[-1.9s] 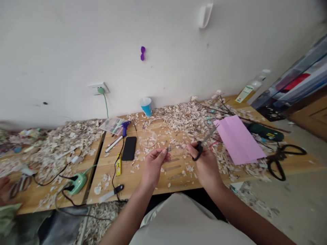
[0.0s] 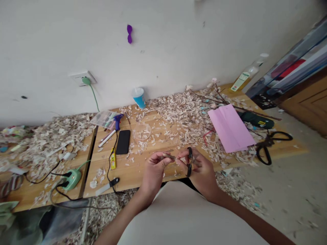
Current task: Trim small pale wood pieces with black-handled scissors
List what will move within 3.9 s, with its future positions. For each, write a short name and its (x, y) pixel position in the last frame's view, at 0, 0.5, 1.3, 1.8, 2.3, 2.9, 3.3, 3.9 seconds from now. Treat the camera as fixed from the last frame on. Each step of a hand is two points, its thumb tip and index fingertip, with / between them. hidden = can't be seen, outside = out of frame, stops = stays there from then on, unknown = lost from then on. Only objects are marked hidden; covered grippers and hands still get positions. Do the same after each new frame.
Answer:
small black-handled scissors: (191, 161) (190, 161) (185, 159) (186, 159) (185, 159) (182, 157) (180, 156) (183, 157)
small pale wood piece: (172, 157) (168, 158) (152, 157) (158, 160) (160, 160) (167, 159) (171, 158) (176, 161)
left hand: (171, 159)/(167, 156) (168, 161)/(166, 156) (150, 157)/(153, 156) (155, 162)/(155, 160) (156, 160)/(157, 159) (167, 161)/(167, 159) (168, 156)/(173, 160) (179, 160)/(180, 169)
right hand: (179, 161)/(180, 158) (175, 164)/(177, 160) (190, 164)/(191, 159) (192, 164)/(194, 160) (193, 164)/(195, 161) (188, 162)/(190, 157) (186, 162)/(188, 157) (189, 162)/(191, 158)

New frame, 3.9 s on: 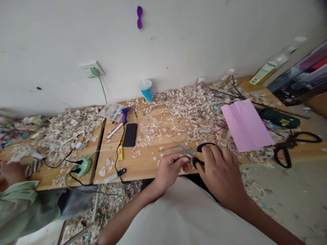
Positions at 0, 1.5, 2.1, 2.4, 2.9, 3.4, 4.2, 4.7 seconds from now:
small black-handled scissors: (192, 153) (189, 152) (190, 151) (190, 150) (189, 153) (185, 156) (185, 159) (191, 153)
small pale wood piece: (185, 157) (182, 154) (178, 156) (177, 157) (179, 161) (179, 165) (174, 165) (176, 159)
left hand: (188, 156)/(189, 165) (183, 156)/(180, 148) (181, 159)/(180, 152) (179, 156)/(179, 150) (179, 157)/(180, 154) (178, 162)/(179, 154) (168, 154)/(169, 159) (177, 167)/(178, 160)
right hand: (199, 159)/(201, 154) (182, 159)/(182, 152) (181, 157)/(181, 151) (183, 157)/(183, 153) (182, 159)/(183, 153) (180, 165)/(178, 156) (177, 166)/(179, 161) (181, 160)/(183, 157)

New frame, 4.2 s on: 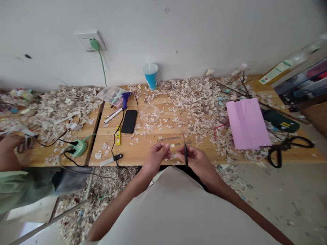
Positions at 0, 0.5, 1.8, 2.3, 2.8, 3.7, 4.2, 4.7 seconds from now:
small black-handled scissors: (185, 149) (193, 144) (180, 151) (179, 153) (180, 154) (181, 153) stops
small pale wood piece: (173, 154) (177, 149) (172, 138) (170, 141) stops
left hand: (169, 143)/(169, 148) (178, 156)/(178, 149) (171, 139)/(169, 142) (170, 140)/(168, 142) (172, 141)/(170, 143) (170, 142)/(167, 144) (172, 144)/(171, 144) (171, 142)/(171, 143)
right hand: (177, 155)/(178, 151) (181, 150)/(184, 148) (178, 159)/(180, 157) (178, 159)/(180, 159) (178, 159)/(180, 160) (178, 159)/(181, 159) (179, 160)/(181, 160) (180, 158)/(182, 157)

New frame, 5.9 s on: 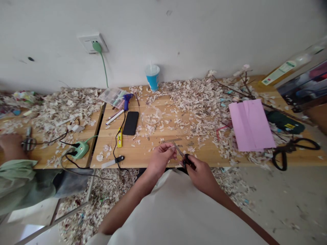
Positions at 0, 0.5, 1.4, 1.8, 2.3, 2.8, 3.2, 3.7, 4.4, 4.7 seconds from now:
small black-handled scissors: (184, 157) (190, 153) (192, 151) (182, 155) (182, 156) (181, 155) (181, 155) (181, 155) (182, 157) (183, 158)
right hand: (185, 163)/(184, 164) (186, 160)/(185, 154) (185, 156)/(186, 151) (181, 162)/(183, 162) (179, 161)/(183, 163) (181, 161)/(182, 162) (182, 161)/(182, 162) (183, 161)/(182, 162) stops

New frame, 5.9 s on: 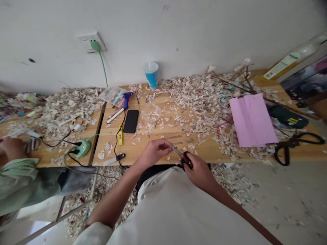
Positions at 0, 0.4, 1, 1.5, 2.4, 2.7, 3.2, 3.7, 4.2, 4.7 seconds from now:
right hand: (184, 162)/(184, 161) (186, 162)/(184, 162) (186, 161)/(184, 161) (187, 162)/(185, 161) (186, 162)/(184, 161) (188, 163)/(185, 161) stops

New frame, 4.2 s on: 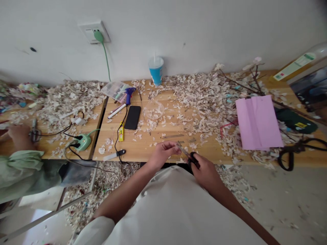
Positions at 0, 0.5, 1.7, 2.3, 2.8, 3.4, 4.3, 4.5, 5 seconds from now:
small black-handled scissors: (190, 157) (188, 156) (186, 156) (187, 155) (189, 152) (190, 148) (192, 145) stops
left hand: (180, 148)/(179, 148) (179, 147)/(177, 148) (176, 147)/(176, 148) (178, 144)/(175, 143) (179, 144)/(176, 143) (184, 153)/(180, 148) (184, 149)/(182, 152) (184, 150)/(180, 153) (185, 151)/(184, 154)
right hand: (192, 162)/(189, 159) (191, 162)/(188, 159) (190, 161)/(187, 159) (187, 160)/(187, 159) (189, 157)/(188, 156) (182, 151)/(184, 149) (184, 148)/(186, 145) stops

